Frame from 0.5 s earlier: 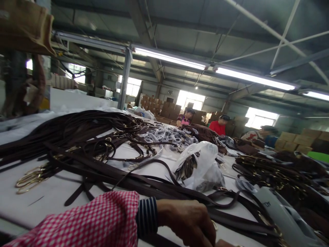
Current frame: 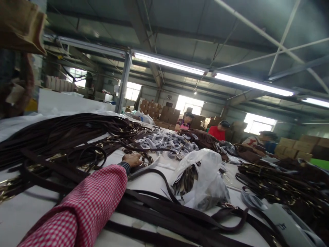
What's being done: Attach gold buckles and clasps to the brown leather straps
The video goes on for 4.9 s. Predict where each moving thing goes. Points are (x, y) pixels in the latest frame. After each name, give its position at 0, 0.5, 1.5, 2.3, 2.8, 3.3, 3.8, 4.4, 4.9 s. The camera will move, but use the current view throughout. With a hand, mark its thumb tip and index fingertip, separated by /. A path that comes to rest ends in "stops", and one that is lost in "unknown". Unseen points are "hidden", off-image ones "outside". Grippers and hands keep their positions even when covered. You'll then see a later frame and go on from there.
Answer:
long brown leather strap with clasp: hidden outside outside outside (230, 219) (252, 235) outside outside outside
short brown strap with gold buckle: (141, 161) (142, 165) (183, 196) (194, 213) (206, 231) outside outside outside outside
left hand: (143, 161)/(140, 158) (145, 161)/(148, 164) (201, 198)/(202, 194) (216, 197)/(221, 193) (248, 233)/(248, 232) outside outside outside outside

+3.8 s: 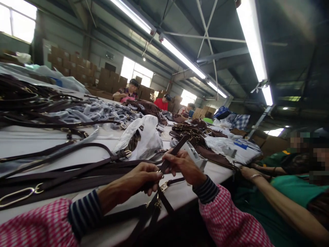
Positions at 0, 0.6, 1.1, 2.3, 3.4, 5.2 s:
long brown leather strap with clasp: (167, 163) (168, 164) (160, 173) (163, 188) (168, 187) hidden
short brown strap with gold buckle: (147, 185) (144, 182) (144, 180) (150, 169) (154, 169) hidden
left hand: (165, 174)/(159, 181) (163, 170)/(162, 177) (155, 178)/(160, 175) (158, 176)/(158, 169) (157, 169)/(151, 171) unknown
right hand: (165, 155)/(163, 160) (164, 155)/(165, 159) (152, 160)/(153, 166) (167, 164)/(169, 173) (159, 173)/(163, 170) unknown

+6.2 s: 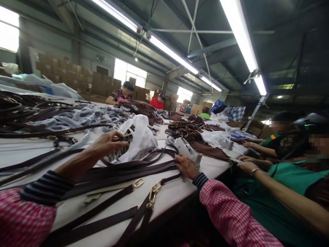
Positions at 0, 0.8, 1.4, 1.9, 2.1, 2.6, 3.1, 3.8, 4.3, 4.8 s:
short brown strap with gold buckle and oval clasp: (111, 145) (134, 154) (94, 159) (119, 172) (127, 174) (112, 172) (114, 176) (121, 172) (117, 163) (128, 145)
long brown leather strap with clasp: (154, 163) (164, 152) (167, 180) (162, 188) (163, 191) (163, 178) (161, 171) (157, 165) (157, 164) (154, 159)
left hand: (128, 145)/(124, 141) (158, 155)/(148, 163) (119, 159)/(112, 162) (150, 171)/(141, 173) (154, 180)/(143, 185) (143, 162)/(134, 166) (144, 138)/(149, 145) (140, 132)/(153, 136) (146, 136)/(142, 138) (144, 138)/(144, 135)
right hand: (179, 163)/(175, 162) (168, 153)/(166, 153) unknown

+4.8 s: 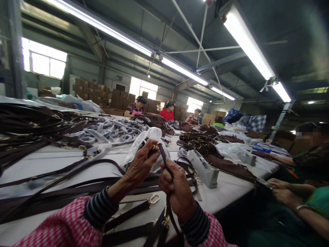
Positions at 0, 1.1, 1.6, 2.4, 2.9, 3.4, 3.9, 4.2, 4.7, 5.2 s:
short brown strap with gold buckle and oval clasp: (147, 158) (149, 168) (153, 191) (163, 198) (163, 198) (164, 192) (162, 180) (165, 181) (165, 183) (164, 180)
long brown leather strap with clasp: (168, 172) (172, 183) (171, 175) (181, 184) (182, 181) (177, 200) (171, 192) (176, 188) (178, 181) (174, 193)
left hand: (161, 151)/(160, 148) (169, 163)/(166, 166) (177, 184)/(170, 189) (182, 186)/(178, 197) (181, 187)/(179, 195) (175, 187)/(174, 193) (172, 180)/(174, 183) (175, 177)/(176, 180) (176, 184)/(179, 181) (171, 185)/(174, 186)
right hand: (169, 156)/(163, 165) (161, 152)/(161, 159) (175, 144)/(175, 151) (183, 165)/(184, 171) (184, 164)/(184, 171) (175, 169)/(175, 178) (171, 166)/(169, 174) (176, 162)/(175, 168) (182, 162)/(182, 166) (172, 168)/(171, 176)

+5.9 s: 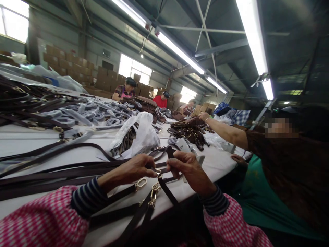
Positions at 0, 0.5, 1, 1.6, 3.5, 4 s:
short brown strap with gold buckle and oval clasp: (152, 170) (155, 163) (156, 164) (153, 158) (94, 215) hidden
long brown leather strap with clasp: (164, 182) (163, 184) (163, 186) (158, 183) (129, 241) hidden
left hand: (159, 175)/(156, 173) (161, 172)/(161, 164) (163, 172)/(164, 165) (163, 167)/(161, 159) (76, 213)/(63, 220) (94, 209)/(84, 214)
right hand: (170, 159)/(170, 167) (168, 164)/(176, 174) (166, 162)/(167, 172) (167, 155)/(165, 166) (150, 224)/(145, 219) unknown

